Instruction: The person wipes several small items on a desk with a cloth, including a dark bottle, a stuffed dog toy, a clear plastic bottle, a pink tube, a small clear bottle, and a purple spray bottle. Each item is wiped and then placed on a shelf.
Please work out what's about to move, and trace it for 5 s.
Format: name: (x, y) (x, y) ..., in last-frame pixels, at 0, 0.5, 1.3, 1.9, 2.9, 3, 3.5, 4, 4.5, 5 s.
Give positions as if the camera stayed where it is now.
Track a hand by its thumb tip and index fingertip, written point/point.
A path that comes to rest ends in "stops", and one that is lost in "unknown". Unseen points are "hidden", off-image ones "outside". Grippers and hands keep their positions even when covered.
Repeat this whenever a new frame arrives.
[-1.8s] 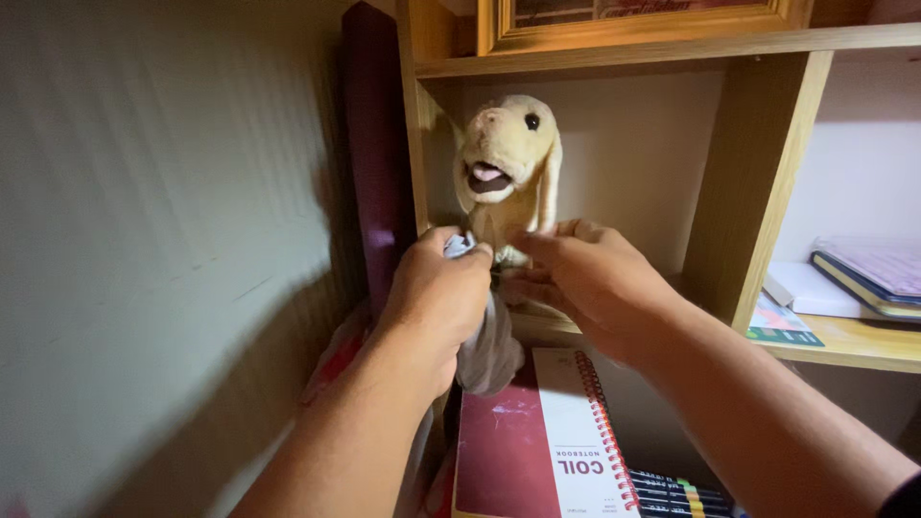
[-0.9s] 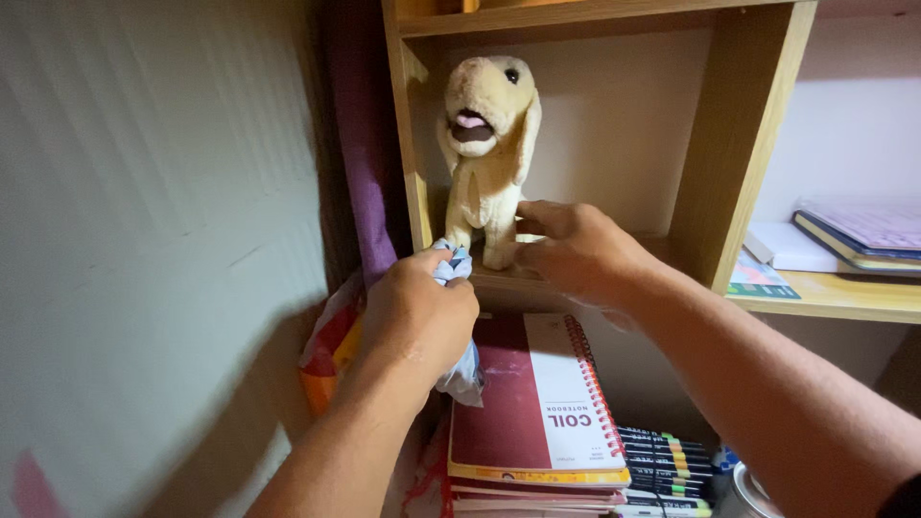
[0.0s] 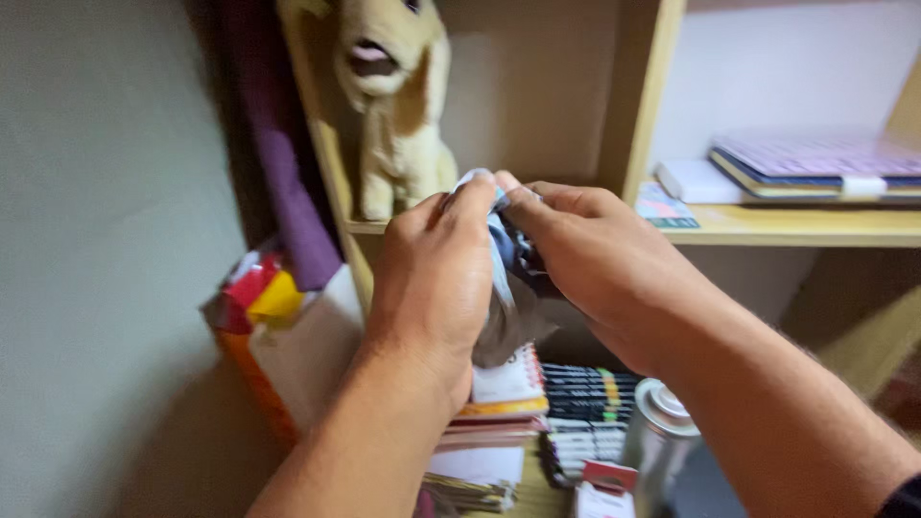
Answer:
light blue patterned cloth: (504, 266) (694, 285) outside outside outside outside outside outside outside outside
left hand: (478, 179)/(514, 188) (666, 197)/(682, 245) outside outside outside/(889, 370) outside/(885, 369) outside/(891, 380) outside outside outside/(914, 391)
right hand: (504, 184)/(475, 224) (728, 262)/(685, 255) outside outside (890, 372)/(917, 361) (868, 362)/(905, 325) (911, 382)/outside outside outside outside/(918, 350)

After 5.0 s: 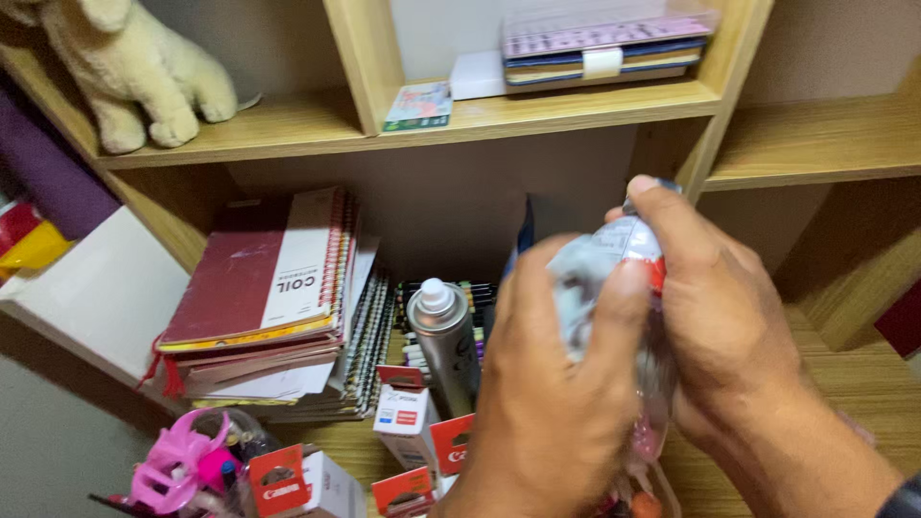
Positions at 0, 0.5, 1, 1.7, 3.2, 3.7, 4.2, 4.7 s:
light blue patterned cloth: (583, 281) (509, 325) (481, 289) (482, 373) (447, 322) (385, 200) (375, 186) (407, 310)
clear plastic bottle with red-white label and black cap: (645, 309) (439, 338) (317, 283) (362, 301) (362, 263) (407, 262) (353, 273) (398, 197)
left hand: (627, 271)/(589, 255) (505, 275)/(583, 289) (525, 288)/(462, 242) (452, 304)/(520, 317) (423, 275)/(460, 311) (376, 173)/(430, 205) (344, 154)/(415, 163) (382, 256)/(446, 277)
right hand: (652, 183)/(613, 217) (643, 158)/(592, 193) (541, 203)/(512, 227) (503, 201)/(534, 217) (470, 174)/(500, 203) (447, 193)/(469, 216) (442, 154)/(400, 179) (433, 139)/(450, 112)

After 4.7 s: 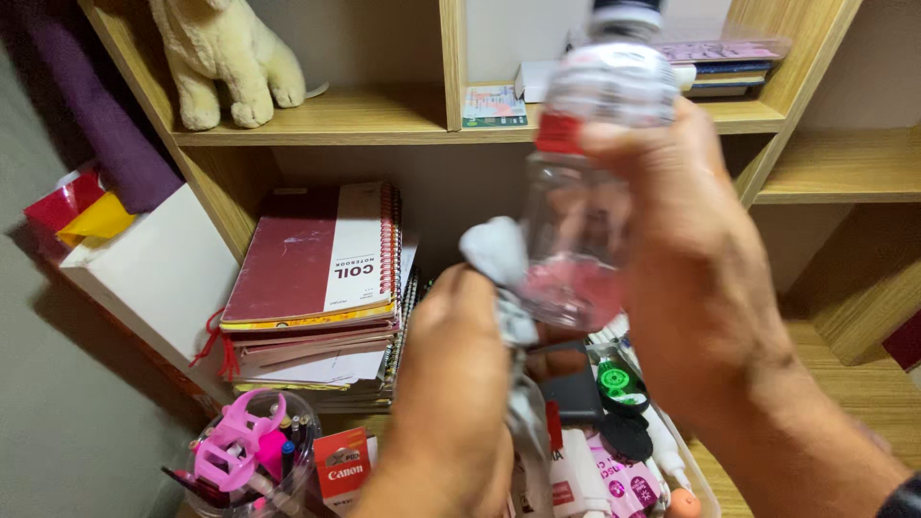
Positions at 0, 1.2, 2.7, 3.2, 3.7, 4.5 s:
light blue patterned cloth: (507, 295) (208, 189) (711, 279) (767, 308) (742, 317) (627, 227)
clear plastic bottle with red-white label and black cap: (593, 173) (313, 3) (330, 57) stops
pink Pond's powder bottle: hidden hidden hidden (807, 426) (789, 367) (673, 281)
left hand: (490, 240)/(543, 265) (184, 147)/(207, 160) (704, 242)/(694, 241) (758, 279)/(748, 283) (736, 285)/(728, 292) (609, 199)/(593, 195)
right hand: (612, 123)/(588, 104) (277, 40)/outside (789, 255)/(782, 263) (801, 454)/(830, 438) (786, 375)/(783, 357) (711, 190)/(685, 198)

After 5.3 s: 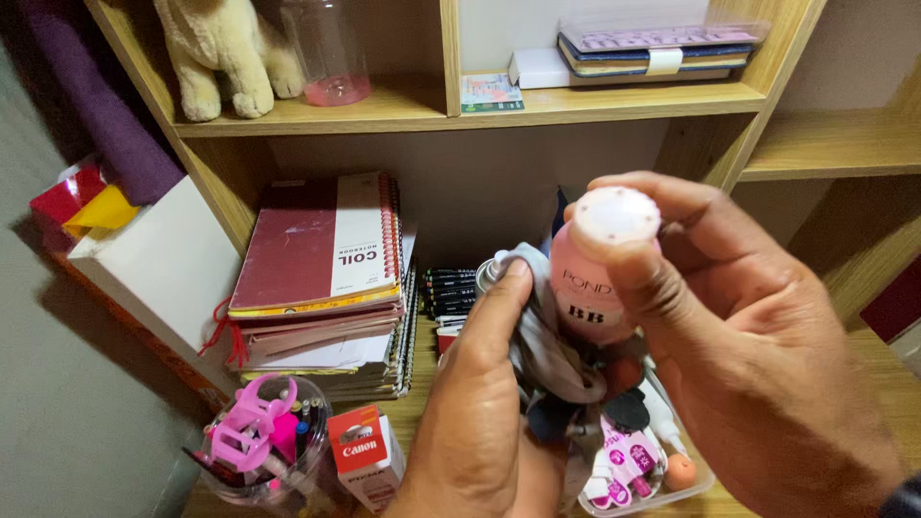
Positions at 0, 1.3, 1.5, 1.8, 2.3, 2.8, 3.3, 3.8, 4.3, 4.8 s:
light blue patterned cloth: (544, 324) (536, 399) (565, 371) (587, 371) (562, 295) (547, 275) (546, 301) (538, 332) (552, 260) (545, 209)
pink Pond's powder bottle: (602, 266) (551, 305) (564, 269) (582, 264) (626, 228) (599, 257) (606, 293) (599, 325) (600, 227) (600, 271)
left hand: (515, 265)/(586, 274) (530, 250)/(553, 274) (526, 258)/(547, 269) (539, 231)/(550, 247) (563, 215)/(560, 215) (604, 307)/(557, 261) (618, 335)/(590, 288) (583, 424)/(604, 354) (605, 285)/(595, 237) (537, 190)/(569, 205)
right hand: (631, 250)/(594, 199) (544, 311)/(531, 247) (572, 285)/(547, 214) (578, 246)/(582, 188) (653, 155)/(638, 139) (608, 197)/(604, 215) (599, 240)/(656, 320) (600, 298)/(664, 338) (588, 204)/(563, 220) (625, 210)/(558, 236)

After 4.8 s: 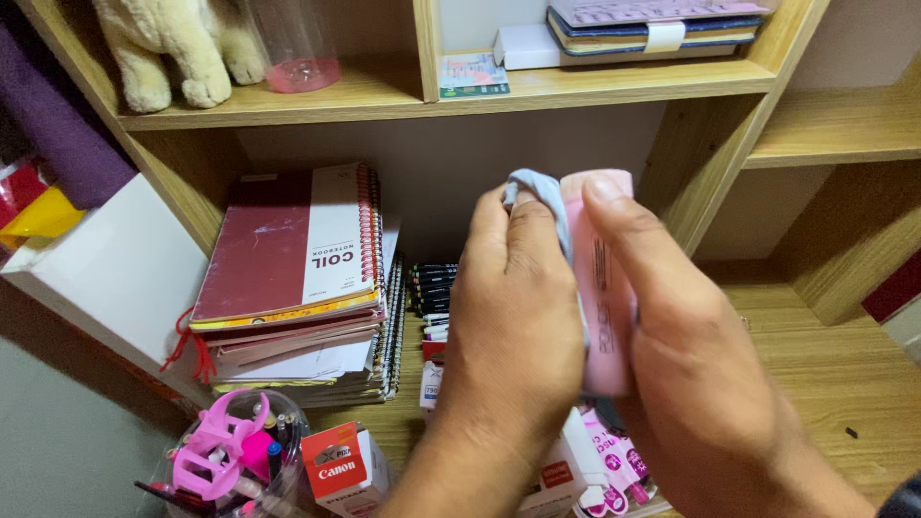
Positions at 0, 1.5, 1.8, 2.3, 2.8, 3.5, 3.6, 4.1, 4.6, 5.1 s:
light blue patterned cloth: (538, 209) (540, 331) (577, 346) (502, 200) (559, 254) (567, 298) (549, 324) (538, 238) (484, 260) (509, 301)
pink Pond's powder bottle: (602, 281) (565, 243) (605, 222) (551, 253) (584, 247) (583, 250) (584, 259) (578, 258) (509, 266) (573, 238)
left hand: (529, 188)/(565, 204) (540, 222)/(582, 235) (542, 251)/(589, 272) (481, 201)/(497, 207) (535, 231)/(545, 250) (521, 238)/(530, 264) (504, 230)/(515, 238) (483, 192)/(503, 175) (442, 215)/(479, 252) (508, 268)/(516, 274)
right hand: (629, 212)/(553, 241) (568, 246)/(549, 187) (583, 245)/(628, 148) (546, 276)/(541, 228) (617, 218)/(541, 219) (627, 221)/(554, 236) (637, 216)/(547, 232) (621, 194)/(526, 191) (544, 250)/(477, 244) (581, 245)/(553, 225)

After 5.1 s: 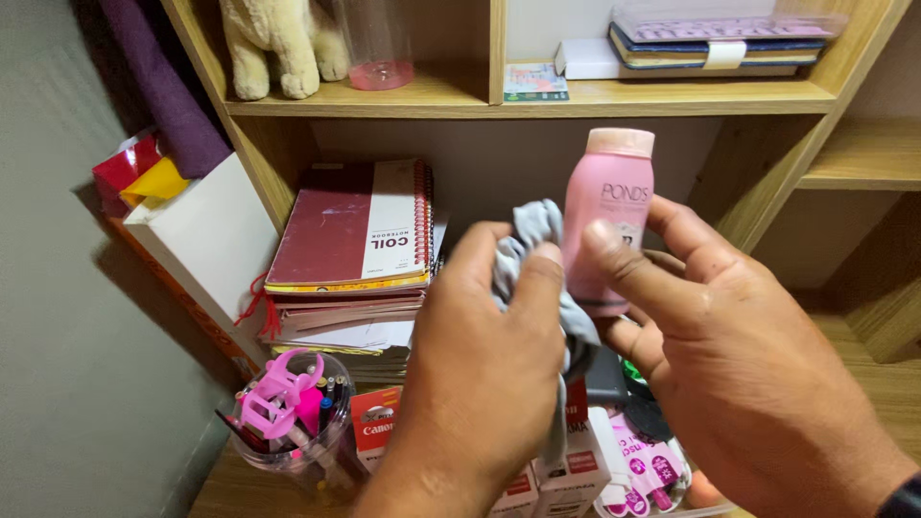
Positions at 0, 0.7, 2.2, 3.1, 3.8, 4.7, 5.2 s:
light blue patterned cloth: (544, 281) (529, 202) (483, 137) (475, 156) (565, 179) (732, 287) (759, 293)
pink Pond's powder bottle: (607, 223) (596, 17) (535, 12) (533, 2) (526, 10) stops
left hand: (546, 249)/(552, 259) (527, 143)/(532, 150) (494, 103)/(488, 88) (477, 128)/(470, 114) (562, 146)/(537, 180) (723, 232)/(702, 232) (746, 235)/(723, 244)
right hand: (615, 234)/(591, 219) (581, 54)/outside (534, 45)/(558, 31) (534, 12)/outside (590, 126)/(536, 142) (794, 288)/(820, 276) (755, 361)/(764, 324)

